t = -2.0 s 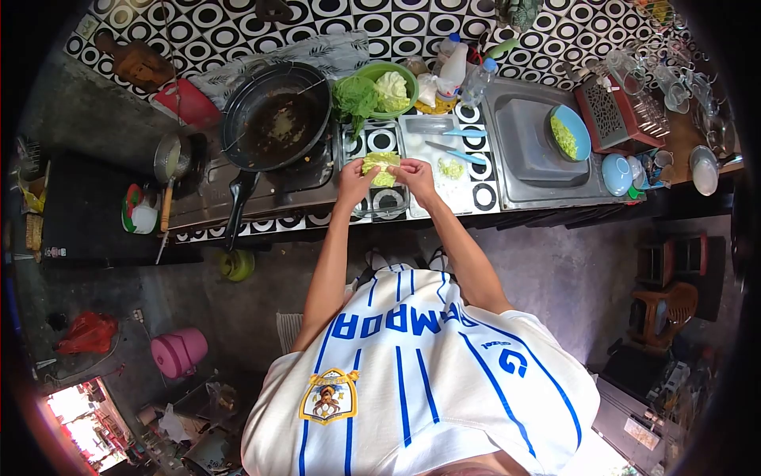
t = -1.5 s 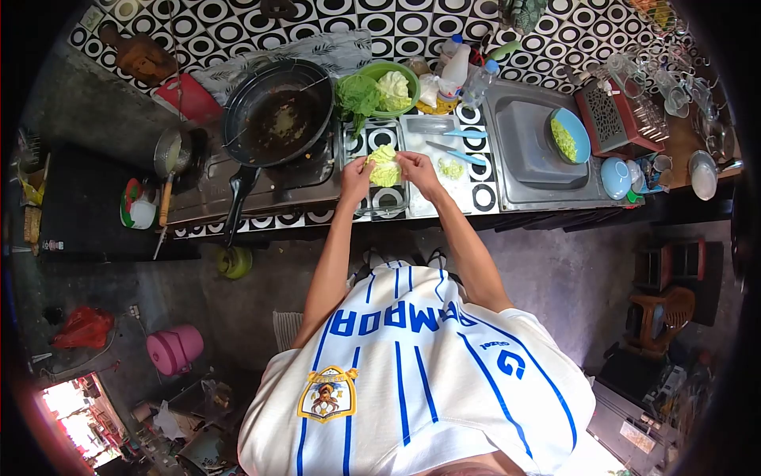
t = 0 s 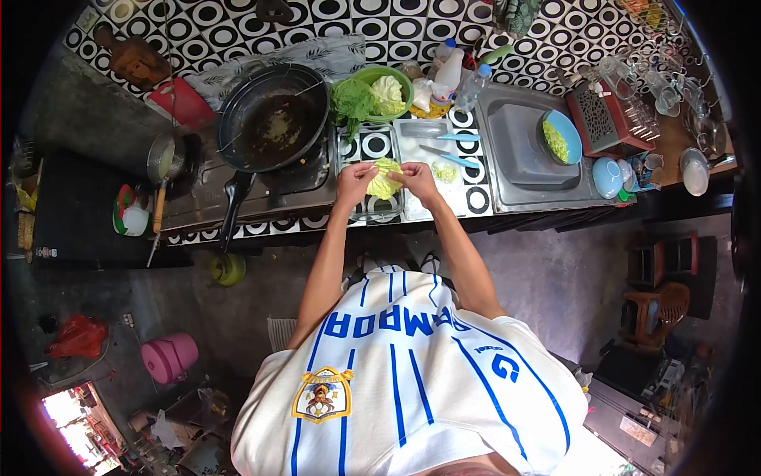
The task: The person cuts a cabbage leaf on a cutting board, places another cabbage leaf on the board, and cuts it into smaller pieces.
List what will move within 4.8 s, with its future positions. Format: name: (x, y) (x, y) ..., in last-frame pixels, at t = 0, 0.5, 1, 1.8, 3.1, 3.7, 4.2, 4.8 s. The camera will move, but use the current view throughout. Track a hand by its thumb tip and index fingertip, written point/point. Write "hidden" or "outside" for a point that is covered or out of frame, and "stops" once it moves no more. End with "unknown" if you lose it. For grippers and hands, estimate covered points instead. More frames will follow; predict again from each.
pale green cabbage leaf: (384, 178) (393, 183) (430, 174) (424, 169) (419, 175) stops
small knife with blue handle: (448, 156) (448, 156) (448, 156) (451, 151) (444, 185) (438, 188) stops
left hand: (377, 169)/(374, 165) (388, 184)/(380, 174) (420, 172)/(416, 158) (425, 177)/(409, 168) (426, 201)/(429, 181) (426, 201)/(429, 181) (426, 196)/(429, 177) (429, 194)/(427, 173)
right hand: (388, 176)/(390, 171) (397, 188)/(403, 168) (472, 203)/(476, 180) (468, 157)/(464, 148) (452, 204)/(455, 198) (441, 210)/(442, 185) (441, 215)/(445, 187) (436, 218)/(441, 190)

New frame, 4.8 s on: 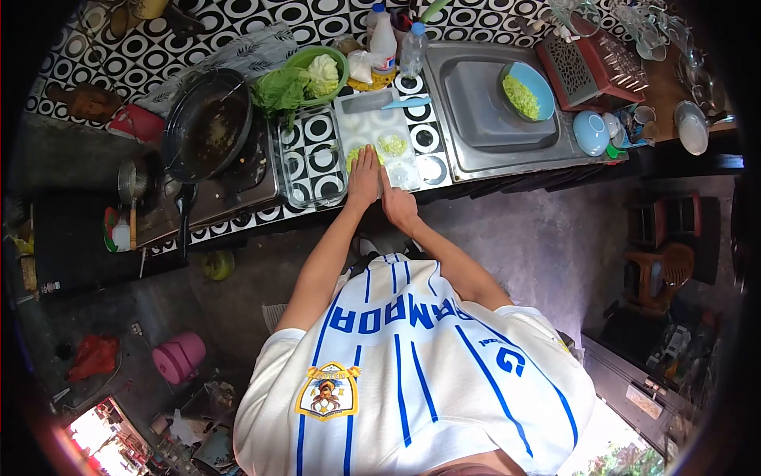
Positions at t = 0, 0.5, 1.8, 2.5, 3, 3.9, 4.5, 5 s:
right hand: (385, 195)/(386, 166) (386, 194)/(385, 164) (390, 201)/(388, 168) (392, 198)/(388, 167) (391, 200)/(388, 168) (385, 194)/(381, 163) (391, 209)/(386, 176) (396, 208)/(390, 175)

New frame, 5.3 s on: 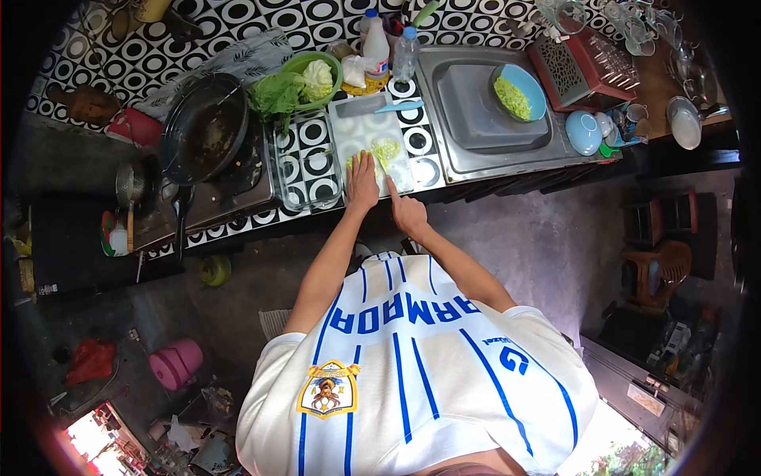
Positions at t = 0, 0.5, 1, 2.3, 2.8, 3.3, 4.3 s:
small knife with blue handle: (388, 175) (377, 171) (375, 168) (383, 181) (388, 182) (379, 168) (370, 174)
right hand: (400, 206)/(393, 176) (386, 199)/(381, 169) (383, 196)/(379, 166) (398, 213)/(388, 182) (403, 215)/(394, 184) (389, 200)/(385, 168) (385, 200)/(374, 171)

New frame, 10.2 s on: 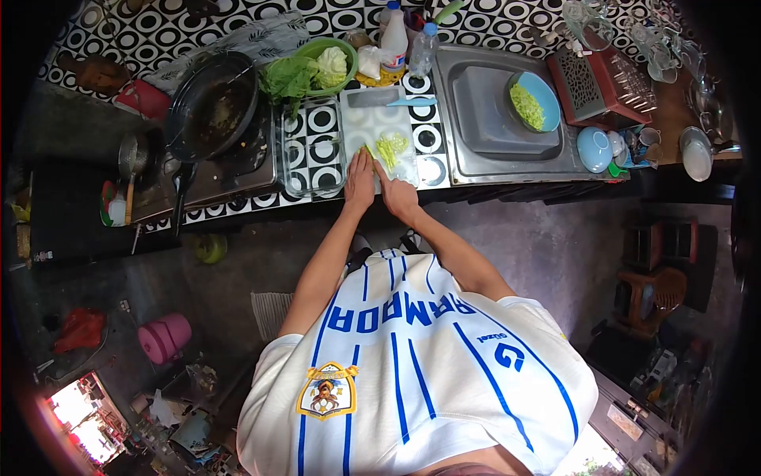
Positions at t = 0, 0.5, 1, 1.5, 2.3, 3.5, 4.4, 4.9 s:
small knife with blue handle: (376, 162) (374, 161) (382, 174) (376, 161) (377, 169) (381, 180) (382, 162) (370, 161)
right hand: (386, 186)/(378, 159) (388, 189)/(378, 159) (394, 203)/(386, 174) (389, 188)/(380, 158) (386, 196)/(381, 167) (394, 215)/(386, 183) (389, 193)/(387, 163) (379, 190)/(374, 159)

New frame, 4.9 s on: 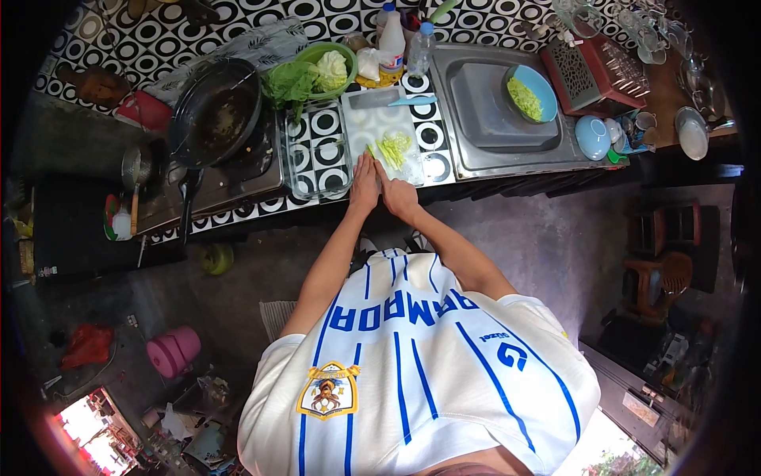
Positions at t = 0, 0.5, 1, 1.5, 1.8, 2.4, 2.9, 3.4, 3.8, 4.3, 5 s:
pale green cabbage leaf: (373, 155) (373, 157) (374, 156) (374, 158) (376, 159) (372, 164) (371, 161) (379, 170) (379, 170) (383, 168) (383, 162)
small knife with blue handle: (376, 161) (377, 166) (382, 175) (383, 180) (382, 171) (380, 174) (373, 169) (385, 184) (407, 168) (404, 169) (397, 165)
left hand: (372, 174)/(369, 154) (374, 173)/(370, 154) (373, 175)/(371, 156) (373, 176)/(371, 156) (371, 177)/(370, 158) (369, 186)/(369, 165) (366, 190)/(369, 167) (371, 189)/(371, 167) (373, 188)/(372, 171) (378, 180)/(372, 163) (380, 173)/(372, 156)
right hand: (386, 188)/(379, 158) (386, 195)/(381, 165) (392, 208)/(385, 176) (396, 214)/(388, 181) (396, 202)/(387, 170) (389, 202)/(384, 172) (386, 197)/(376, 166) (397, 212)/(387, 183) (413, 200)/(413, 170) (413, 196)/(409, 169) (412, 188)/(400, 162)

